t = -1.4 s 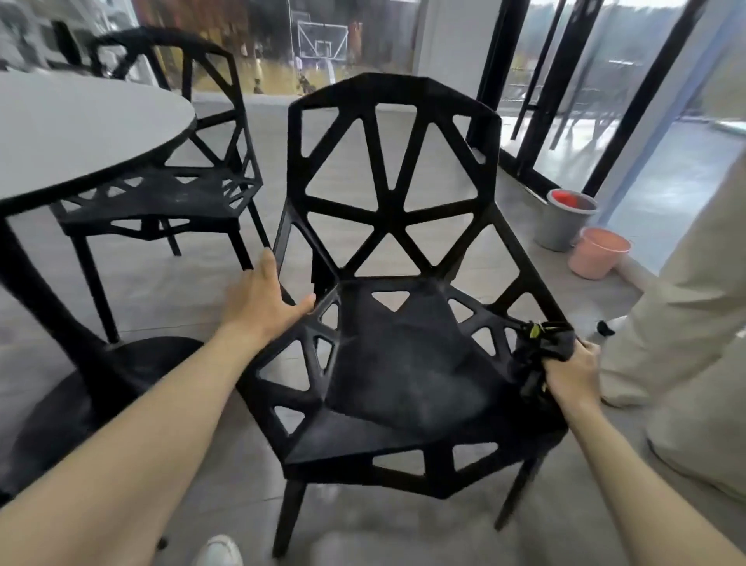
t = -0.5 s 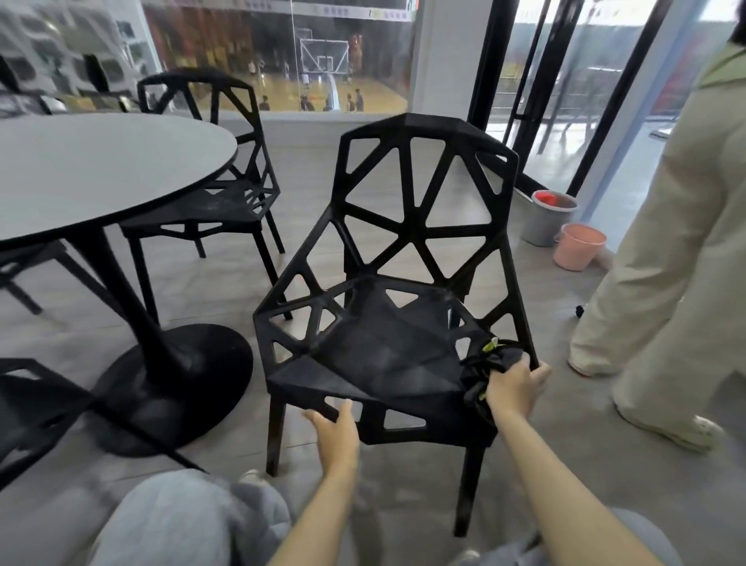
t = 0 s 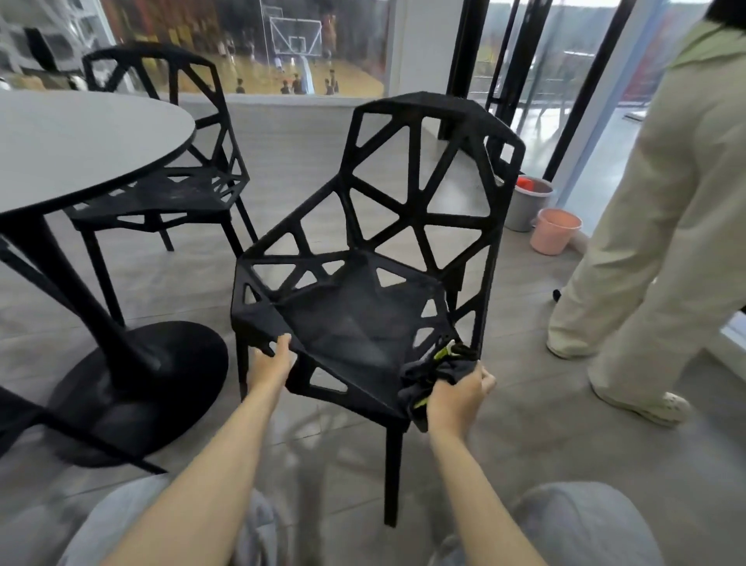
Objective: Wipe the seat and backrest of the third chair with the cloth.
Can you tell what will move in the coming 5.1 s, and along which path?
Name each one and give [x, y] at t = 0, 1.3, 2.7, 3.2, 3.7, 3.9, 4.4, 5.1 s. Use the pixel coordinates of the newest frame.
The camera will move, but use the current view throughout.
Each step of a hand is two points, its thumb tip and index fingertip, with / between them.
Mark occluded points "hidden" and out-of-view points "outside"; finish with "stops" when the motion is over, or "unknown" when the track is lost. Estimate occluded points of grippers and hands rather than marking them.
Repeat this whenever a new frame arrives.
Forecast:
dark gray and yellow-green cloth: [434, 376] [455, 327] [459, 260] [394, 261] [363, 323] [341, 357] [300, 216] outside
black geometric cutout chair: [367, 298] [375, 305] [371, 280] [328, 272] [307, 270] [353, 248] stops
left hand: [285, 335]/[255, 347] [412, 386]/[408, 351] [350, 316]/[344, 287] [294, 309]/[281, 284] [222, 342]/[223, 320] [209, 342]/[225, 338] [273, 204]/[281, 210] outside
right hand: [451, 382]/[452, 368] [459, 317]/[465, 305] [463, 253]/[463, 248] [388, 260]/[394, 253] [382, 324]/[375, 335] [349, 341]/[351, 344] [302, 211]/[308, 196] outside

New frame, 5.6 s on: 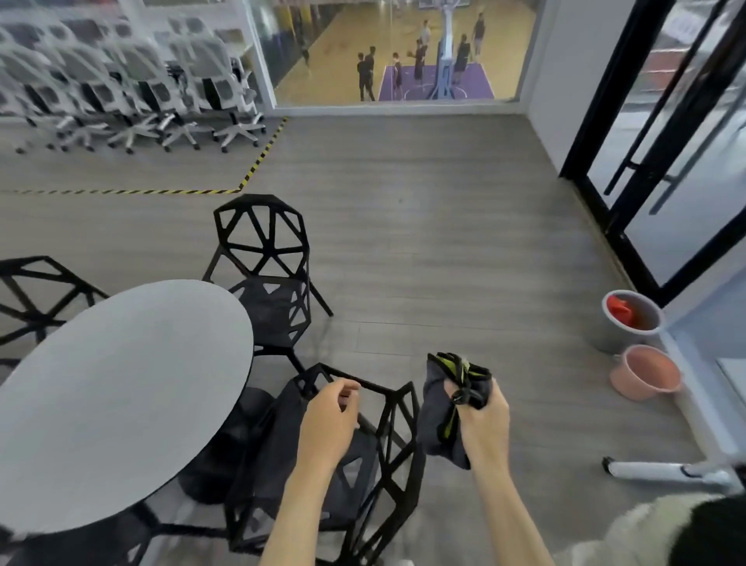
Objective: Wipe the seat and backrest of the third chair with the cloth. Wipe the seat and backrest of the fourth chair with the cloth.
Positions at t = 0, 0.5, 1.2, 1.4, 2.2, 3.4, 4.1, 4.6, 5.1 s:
dark gray and yellow-green cloth: [452, 403] [405, 322] [389, 196] [370, 183] [293, 162] [288, 197] [282, 201] [280, 198] [248, 198]
left hand: [352, 390]/[361, 386] [321, 345]/[326, 340] [328, 245]/[333, 243] [322, 223]/[325, 222] [281, 191]/[281, 193] [312, 218]/[311, 222] [299, 210]/[298, 219] [291, 215]/[304, 226] [282, 209]/[300, 212]
right hand: [449, 383]/[458, 374] [404, 313]/[404, 302] [385, 195]/[387, 192] [367, 181]/[364, 181] [284, 159]/[284, 160] [281, 197]/[287, 201] [279, 200]/[279, 199] [280, 195]/[279, 201] [247, 195]/[247, 201]

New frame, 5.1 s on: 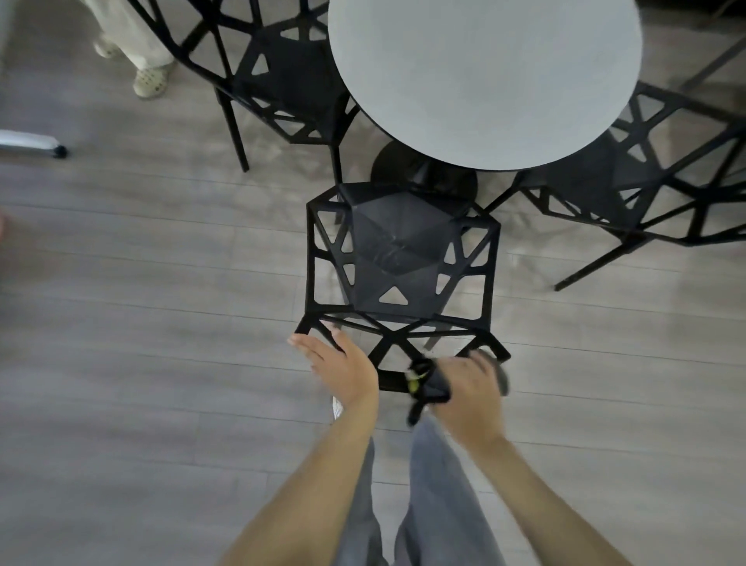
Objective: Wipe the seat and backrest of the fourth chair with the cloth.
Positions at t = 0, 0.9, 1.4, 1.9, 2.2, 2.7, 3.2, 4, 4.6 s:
dark gray and yellow-green cloth: [429, 383] [523, 388] [444, 385] [482, 332] [481, 327] [444, 356] [468, 342] [403, 341] [393, 329]
left hand: [331, 332]/[294, 335] [337, 340]/[301, 344] stops
right hand: [431, 389]/[430, 373] [527, 374]/[528, 391] [442, 385]/[449, 384] [474, 339]/[483, 343] [482, 335]/[482, 337] [452, 370]/[447, 363] [475, 352]/[468, 347] [405, 348]/[405, 344] [403, 333]/[395, 323]

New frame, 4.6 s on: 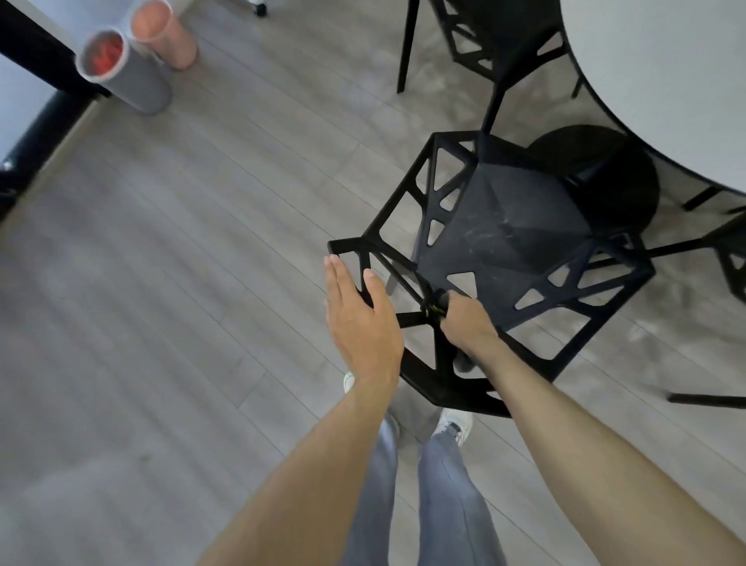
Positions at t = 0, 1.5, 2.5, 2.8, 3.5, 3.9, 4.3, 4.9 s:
dark gray and yellow-green cloth: [441, 308] [410, 303] [393, 297] [369, 239] [376, 245] [413, 272] [416, 282] [419, 283]
left hand: [365, 274]/[331, 256] [343, 221]/[333, 208] [330, 232]/[321, 210] [336, 239]/[322, 215] stops
right hand: [448, 318]/[447, 304] [427, 313]/[417, 301] [372, 302]/[374, 292] [374, 248]/[363, 238] [390, 241]/[376, 239] [416, 280]/[408, 275] [427, 285]/[411, 281] [418, 292]/[414, 285]

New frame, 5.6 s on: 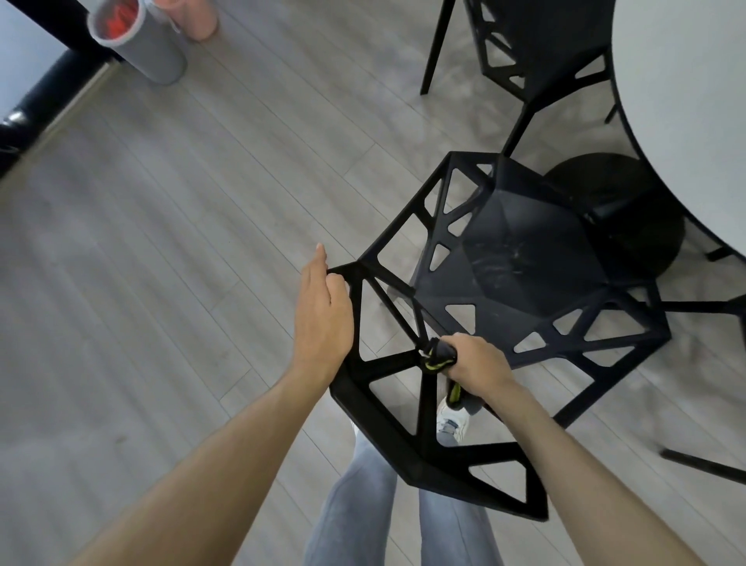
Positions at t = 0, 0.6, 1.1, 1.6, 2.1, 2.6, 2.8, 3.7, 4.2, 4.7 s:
dark gray and yellow-green cloth: [444, 366] [458, 366] [544, 419] [462, 386] [358, 336] [364, 366] [357, 391] [376, 361] [345, 297] [337, 302]
black geometric cutout chair: [483, 303] [483, 303] [477, 309] [443, 294] [407, 281] stops
left hand: [328, 276]/[318, 246] [351, 254]/[325, 233] [342, 245]/[331, 225] [276, 170]/[304, 171] [210, 235]/[212, 210] [214, 233]/[207, 208] [214, 233]/[206, 208] [221, 235]/[214, 213] [222, 247]/[213, 213] [223, 248]/[212, 213]
right hand: [442, 364]/[440, 359] [454, 367]/[447, 357] [525, 422]/[526, 416] [446, 386]/[451, 390] [350, 337]/[355, 325] [358, 375]/[352, 359] [369, 401]/[353, 391] [383, 364]/[379, 340] [345, 303]/[346, 297] [334, 304]/[338, 310]

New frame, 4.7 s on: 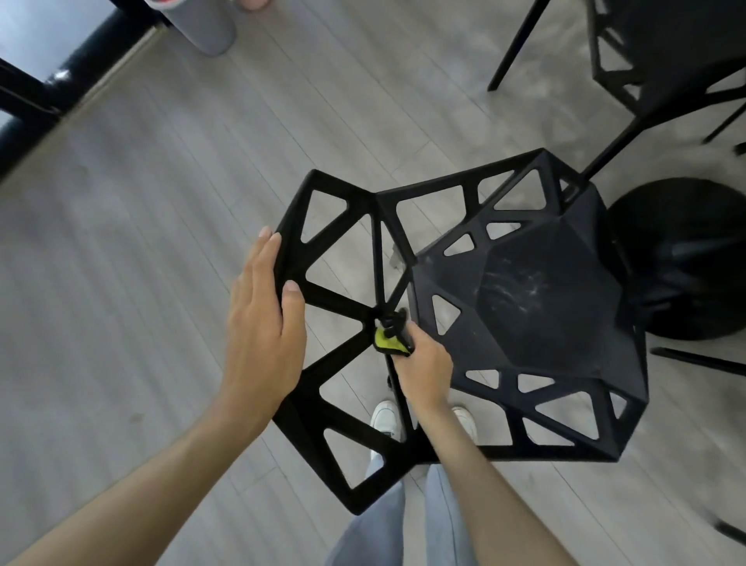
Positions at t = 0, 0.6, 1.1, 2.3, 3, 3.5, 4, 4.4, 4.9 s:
dark gray and yellow-green cloth: [393, 335] [406, 283] [386, 255] [392, 235] [418, 323] [436, 322] [427, 325] [457, 390] [423, 375]
left hand: [287, 283]/[276, 235] [286, 283]/[279, 235] [287, 285]/[277, 233] [289, 285]/[271, 229] [292, 283]/[277, 232] [293, 282]/[275, 229] [309, 283]/[277, 222] [316, 274]/[272, 213] [314, 276]/[266, 216]
right hand: [390, 337]/[394, 344] [410, 289]/[409, 276] [383, 253]/[380, 258] [388, 229]/[391, 234] [436, 333]/[420, 319] [454, 330]/[441, 306] [448, 337]/[428, 313] [455, 393]/[455, 386] [422, 384]/[420, 368]

